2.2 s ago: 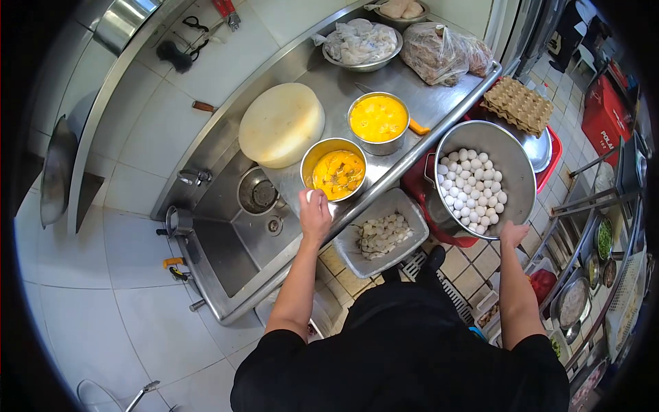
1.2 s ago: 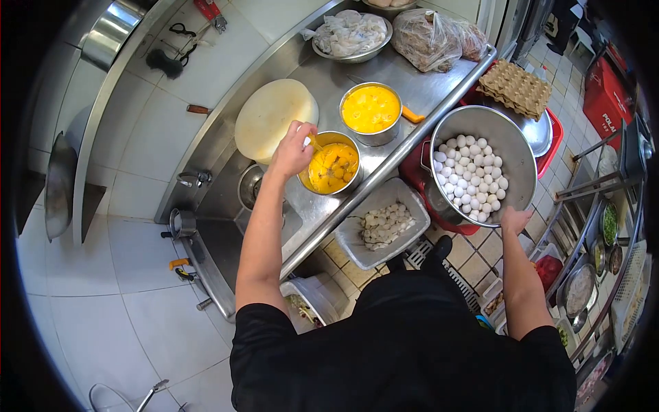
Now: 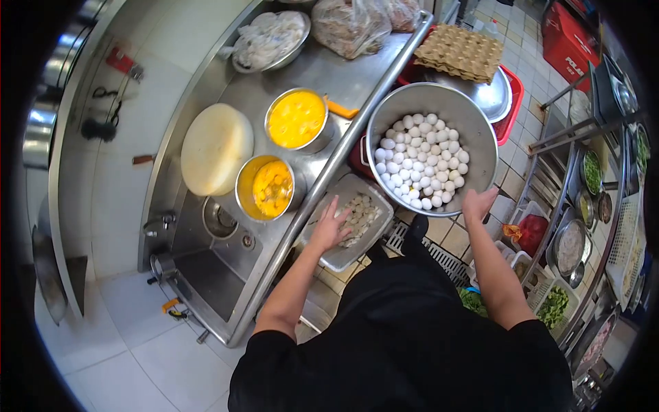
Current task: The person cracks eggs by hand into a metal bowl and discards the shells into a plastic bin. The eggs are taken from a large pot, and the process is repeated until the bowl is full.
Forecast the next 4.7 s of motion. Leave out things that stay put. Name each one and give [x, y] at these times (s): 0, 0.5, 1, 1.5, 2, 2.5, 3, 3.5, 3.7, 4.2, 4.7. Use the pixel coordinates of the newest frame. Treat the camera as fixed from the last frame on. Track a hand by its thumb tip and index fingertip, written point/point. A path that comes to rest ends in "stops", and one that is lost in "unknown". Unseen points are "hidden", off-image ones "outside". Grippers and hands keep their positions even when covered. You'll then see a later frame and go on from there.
white egg: hidden hidden hidden [301, 208] [244, 220] [244, 185] [225, 181] hidden hidden hidden hidden
left hand: [350, 223]/[350, 211] [396, 152]/[392, 150] [406, 166]/[405, 167] [312, 210]/[311, 199] [252, 212]/[247, 211] [247, 188]/[245, 176] [235, 181]/[224, 166] [361, 196]/[359, 183] [408, 156]/[406, 142] [405, 145]/[396, 133] [423, 145]/[418, 135]

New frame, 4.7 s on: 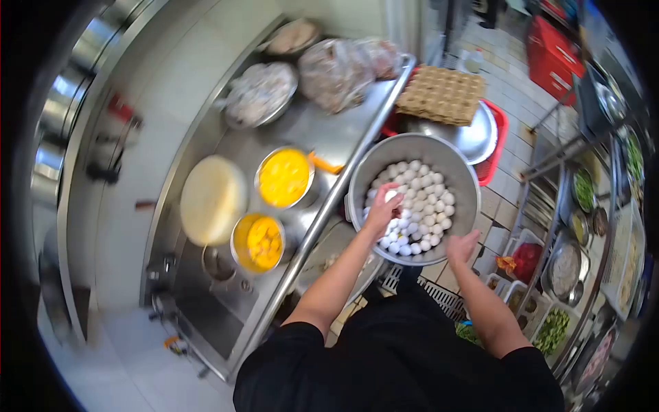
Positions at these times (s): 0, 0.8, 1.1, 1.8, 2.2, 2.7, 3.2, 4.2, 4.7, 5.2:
white egg: [391, 196] [242, 274] [251, 249] [235, 237] [327, 257] hidden hidden hidden hidden hidden
white egg: hidden hidden hidden hidden hidden hidden [401, 190] [229, 262] [224, 229] [278, 251]
left hand: [402, 199]/[398, 189] [249, 269]/[245, 267] [254, 249]/[252, 243] [243, 241]/[239, 228] [334, 266]/[335, 260] [384, 200]/[384, 189] [407, 196]/[405, 187] [233, 259]/[230, 255] [236, 242]/[235, 228] [289, 257]/[289, 248]

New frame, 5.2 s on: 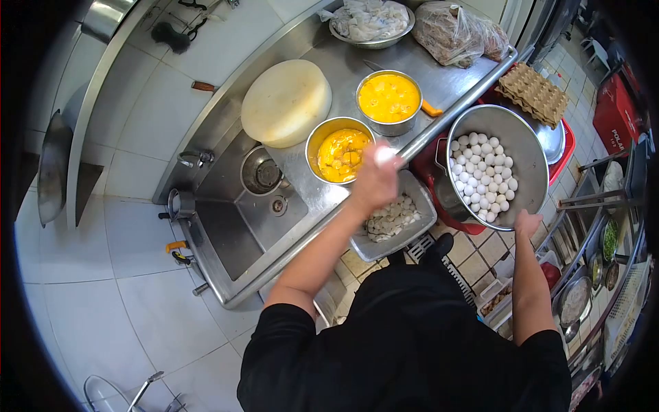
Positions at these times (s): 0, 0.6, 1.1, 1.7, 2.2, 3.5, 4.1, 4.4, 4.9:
left hand: [393, 167]/[400, 155] [320, 162]/[325, 164] [322, 166]/[319, 161] [314, 171]/[319, 176] [258, 214]/[258, 209] [496, 143]/[488, 140] [493, 170]/[491, 157] [498, 159]/[495, 157] [371, 175]/[370, 161]
right hand: [526, 212]/[538, 215] [525, 212]/[536, 215] [526, 213]/[537, 216] [526, 213]/[537, 216] [526, 212]/[536, 215] [523, 220]/[531, 219] [531, 173]/[552, 160] [454, 123]/[466, 101] [520, 203]/[542, 202]

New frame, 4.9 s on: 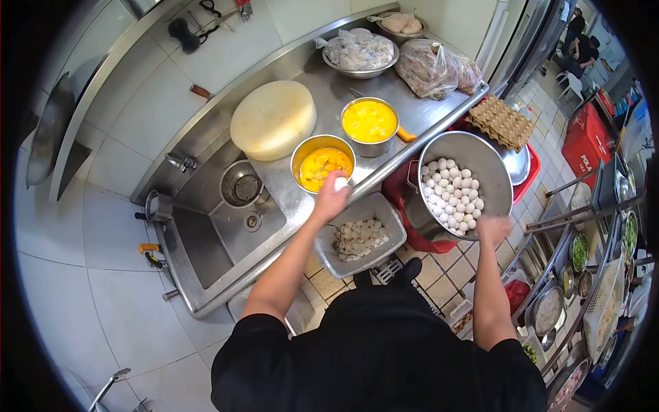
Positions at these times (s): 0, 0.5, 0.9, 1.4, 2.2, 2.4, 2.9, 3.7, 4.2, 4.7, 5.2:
white egg: [340, 183] [303, 180] [318, 161] [313, 134] hidden hidden hidden hidden hidden hidden hidden
white egg: hidden hidden hidden hidden hidden hidden hidden [306, 184] [317, 157] [320, 139] [315, 128]
left hand: [349, 187]/[350, 174] [312, 177]/[310, 173] [322, 164]/[323, 156] [320, 145]/[320, 129] [453, 183]/[447, 170] [448, 173]/[438, 161] [452, 176]/[449, 171] [317, 185]/[315, 181] [319, 161]/[322, 151] [315, 148]/[326, 137] [316, 137]/[325, 121]
right hand: [486, 217]/[507, 215] [486, 227]/[498, 235] [486, 226]/[498, 234] [486, 226]/[498, 233] [499, 221]/[510, 216] [498, 222]/[509, 218] [498, 224]/[509, 217] [490, 223]/[511, 220] stops

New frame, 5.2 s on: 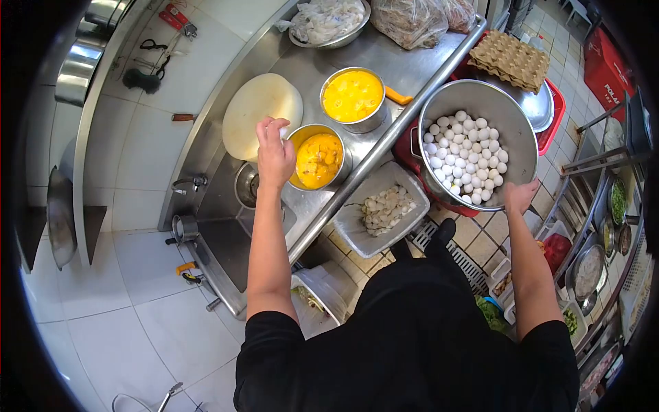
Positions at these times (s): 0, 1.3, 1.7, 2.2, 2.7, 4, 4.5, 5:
white egg: hidden hidden [473, 142] [286, 183] [287, 185] [359, 181] hidden hidden
left hand: [286, 141]/[288, 122] [469, 134]/[470, 125] [480, 147]/[480, 141] [306, 181]/[303, 176] [300, 180]/[297, 177] [373, 186]/[369, 176] [465, 138]/[462, 123] [467, 125]/[464, 115]

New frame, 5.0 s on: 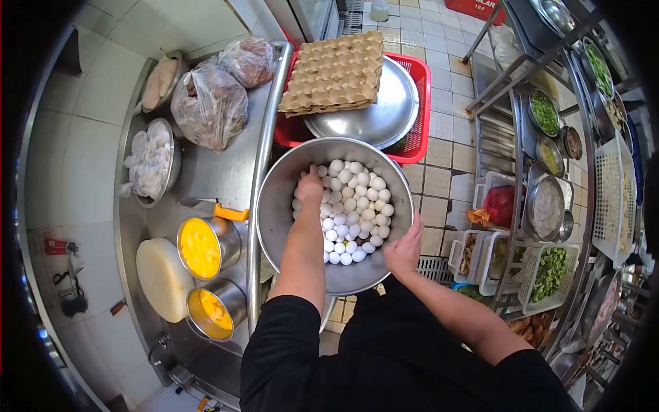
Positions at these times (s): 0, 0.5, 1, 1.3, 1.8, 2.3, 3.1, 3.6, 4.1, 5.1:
white egg: hidden [303, 245] [216, 346] [203, 347] [193, 323] [161, 339] hidden hidden hidden hidden
white egg: hidden hidden hidden hidden hidden hidden hidden hidden [310, 233] [213, 348]
left hand: [324, 181]/[316, 170] [313, 251]/[304, 233] [217, 344]/[212, 341] [204, 342]/[199, 341] [197, 325]/[189, 317] [175, 339]/[162, 331] [302, 265]/[297, 257] [329, 192]/[318, 180] [317, 234]/[315, 223] [220, 343]/[216, 341]
right hand: [401, 241]/[420, 212] [403, 234]/[421, 208] [399, 229]/[419, 204] [398, 231]/[420, 207] [401, 224]/[421, 201] [400, 227]/[422, 203] [402, 233]/[420, 208] [403, 240]/[420, 212] [401, 235]/[420, 209] [401, 226]/[421, 203]

